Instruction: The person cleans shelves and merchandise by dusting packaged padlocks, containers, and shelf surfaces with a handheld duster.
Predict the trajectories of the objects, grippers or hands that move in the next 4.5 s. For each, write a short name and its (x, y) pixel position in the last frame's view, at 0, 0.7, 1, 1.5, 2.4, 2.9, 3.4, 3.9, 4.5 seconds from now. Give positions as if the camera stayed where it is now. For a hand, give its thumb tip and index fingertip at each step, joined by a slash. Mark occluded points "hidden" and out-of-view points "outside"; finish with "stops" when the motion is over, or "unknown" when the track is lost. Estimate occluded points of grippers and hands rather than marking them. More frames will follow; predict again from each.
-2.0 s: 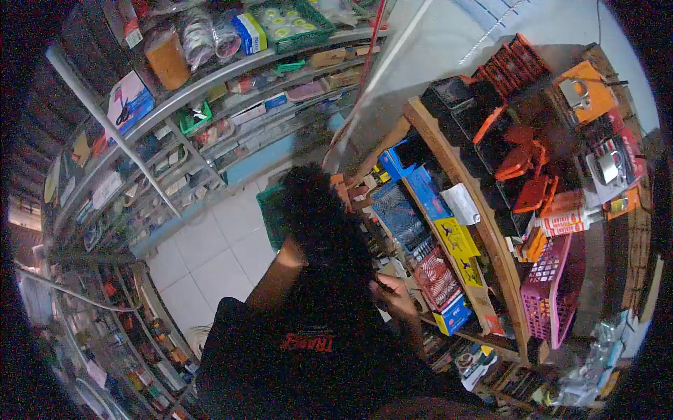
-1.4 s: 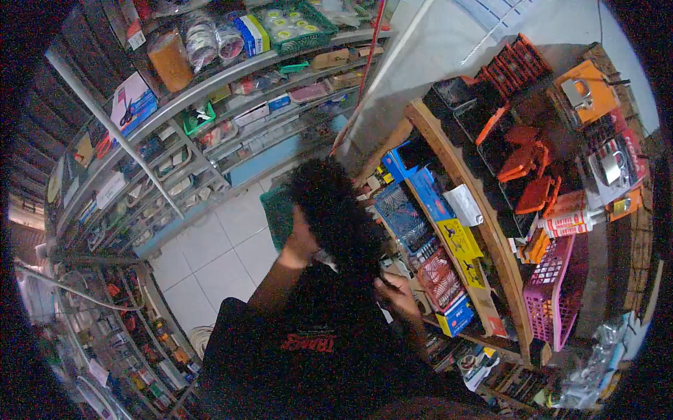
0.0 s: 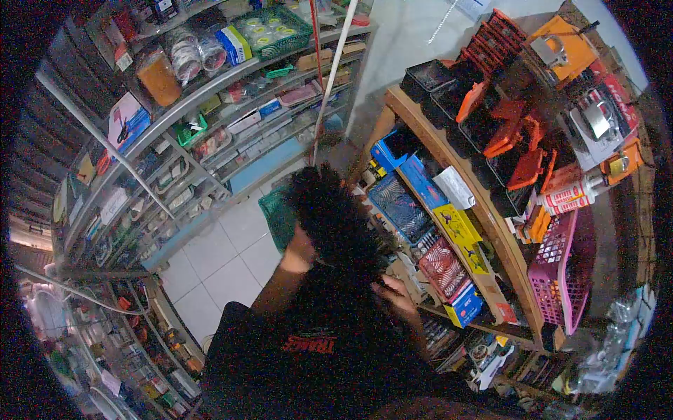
black feather duster with pink handle: (334, 223) (335, 215) (355, 213) (351, 212) (361, 209) (347, 220) (347, 228) (355, 238) (356, 312)
right hand: (377, 294)/(376, 282) (379, 287)/(378, 275) (382, 286)/(383, 276) (383, 280)/(383, 276) (382, 280)/(381, 276) (376, 288)/(376, 281) (370, 304)/(371, 280) (374, 308)/(373, 299) (397, 357)/(389, 354)

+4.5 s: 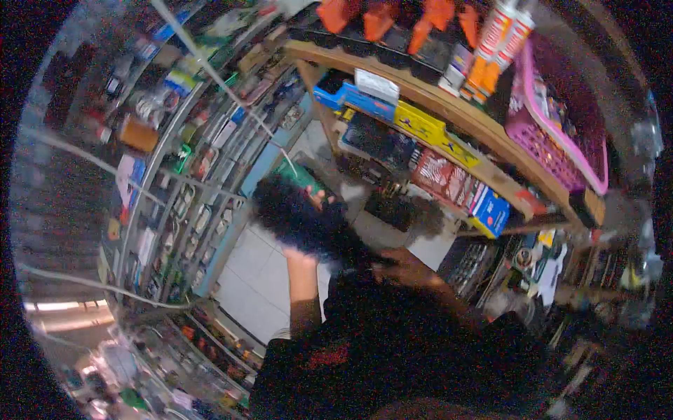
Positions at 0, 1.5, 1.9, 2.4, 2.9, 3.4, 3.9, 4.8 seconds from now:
black feather duster with pink handle: (310, 226) (344, 233) (341, 216) (388, 206) (461, 158) (462, 128) (462, 134) (477, 135)
brass padlock on orange card: (313, 197) (316, 186) (363, 178) (406, 164) (501, 98) (502, 87) (501, 110) hidden
left hand: (276, 206)/(299, 187) (307, 171)/(337, 171) (345, 158)/(375, 158) (391, 143)/(416, 144) (495, 57)/(526, 100) (492, 53)/(521, 83) (490, 74)/(513, 103) (494, 68)/(519, 105)
right hand: (373, 265)/(370, 266) (330, 286)/(330, 273) (365, 274)/(363, 265) (411, 270)/(407, 270) (456, 233)/(450, 244) (444, 198)/(436, 206) stops

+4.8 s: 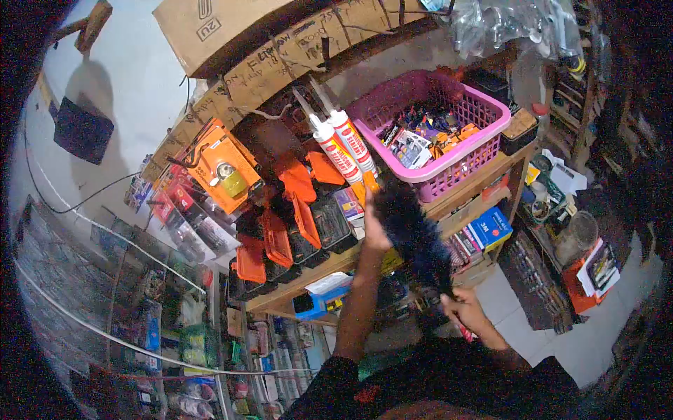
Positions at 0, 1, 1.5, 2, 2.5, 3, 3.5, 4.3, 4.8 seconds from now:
black feather duster with pink handle: (412, 236) (423, 99) (409, 125) stops
brass padlock on orange card: hidden (396, 244) (269, 266) (193, 212) (221, 190) (223, 182) stops
left hand: (364, 188)/(405, 184) (373, 221)/(406, 208) (235, 260)/(218, 231) (205, 300)/(155, 221) (276, 322)/(234, 248) (337, 342)/(339, 294) (356, 266)/(362, 253) (342, 250)/(353, 257) (336, 249)/(350, 255)
right hand: (445, 296)/(447, 306) (432, 129)/(428, 102) (284, 299)/(249, 252) (194, 214)/(195, 202) (216, 182)/(227, 196) (292, 175)/(305, 172) (405, 141)/(407, 137) (460, 122)/(462, 120) (459, 125)/(458, 121)

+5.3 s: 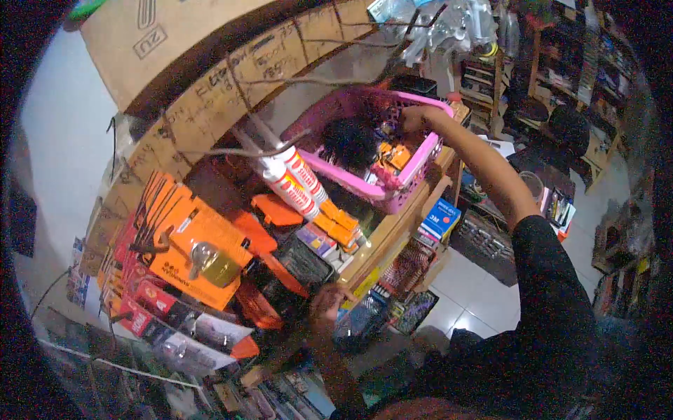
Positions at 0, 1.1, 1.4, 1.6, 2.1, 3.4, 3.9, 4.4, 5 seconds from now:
black feather duster with pink handle: (352, 145) (352, 145) (352, 145) (352, 145) (352, 145) (385, 151) (386, 168) (397, 184) (427, 296)
small brass padlock on orange card: hidden hidden (393, 126) (391, 122) (467, 201) (452, 287) (456, 279) (451, 289) (428, 296)
left hand: (341, 299)/(344, 296) (330, 296)/(341, 291) (333, 290)/(344, 285) (374, 293)/(383, 285) (442, 279)/(444, 264) (437, 297)/(439, 278) (437, 286)/(440, 269) (434, 298)/(439, 279) (415, 308)/(417, 286)
right hand: (405, 134)/(403, 131) (405, 134)/(400, 126) (392, 112)/(393, 110) (392, 102)/(391, 100) (453, 175)/(442, 175) (472, 238)/(476, 246) (474, 236)/(467, 244) (472, 241)/(468, 246) (495, 271)/(492, 269)

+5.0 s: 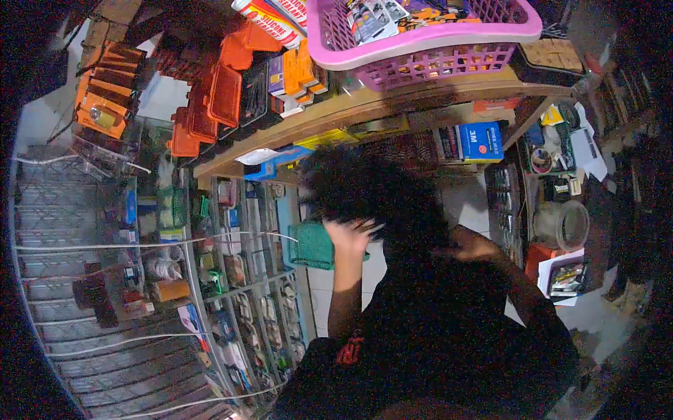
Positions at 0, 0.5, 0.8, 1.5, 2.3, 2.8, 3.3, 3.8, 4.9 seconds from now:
black feather duster with pink handle: (373, 199) (358, 212) (355, 213) (353, 223) (369, 221) (368, 213) (371, 200) (362, 207) (368, 204)
small brass padlock on orange card: (333, 205) (297, 191) (325, 175) (332, 184) (284, 212) (278, 219) (287, 213) (295, 209) (303, 200)
left hand: (324, 203)/(344, 185) (293, 202)/(314, 172) (301, 206)/(318, 174) (300, 217)/(321, 172) (252, 227)/(274, 186) (250, 235)/(270, 195) (260, 225)/(276, 192) (277, 218)/(303, 183) (287, 207)/(315, 174)
right hand: (436, 253)/(443, 246) (428, 241)/(426, 232) (426, 242)/(421, 233) (423, 253)/(423, 246) (437, 257)/(439, 249) (439, 249)/(430, 235) (443, 251)/(439, 242) (429, 243)/(425, 229) (440, 246)/(439, 239)

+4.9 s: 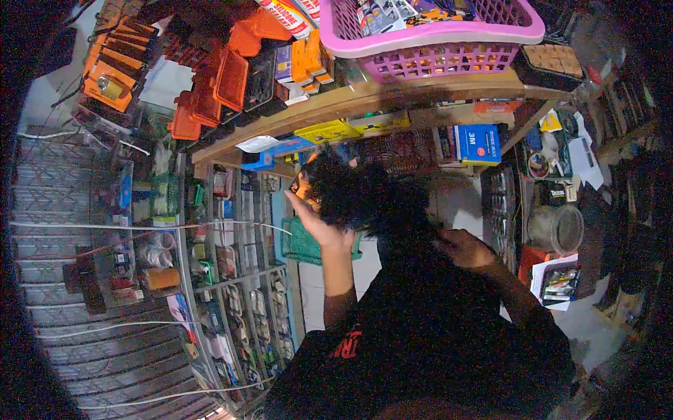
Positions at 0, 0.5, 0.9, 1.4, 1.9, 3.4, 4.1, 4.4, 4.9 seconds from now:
black feather duster with pink handle: (366, 197) (354, 212) (351, 209) (354, 201) (355, 208) (358, 171) (345, 204) (346, 203) (345, 212)
small brass padlock on orange card: (304, 185) (316, 174) (317, 172) (294, 197) (291, 190) (358, 210) hidden hidden hidden
left hand: (288, 191)/(317, 159) (287, 195)/(319, 162) (287, 198)/(318, 164) (290, 195)/(313, 164) (289, 199)/(315, 163) (319, 200)/(338, 182) (306, 202)/(325, 180) (307, 195)/(331, 172) (304, 196)/(323, 171)
right hand: (437, 240)/(436, 233) (431, 243)/(433, 237) (431, 240)/(428, 228) (431, 239)/(434, 235) (421, 240)/(420, 221) (421, 223)/(424, 230) (414, 237)/(419, 233) (418, 237)/(424, 237) (418, 240)/(429, 244)

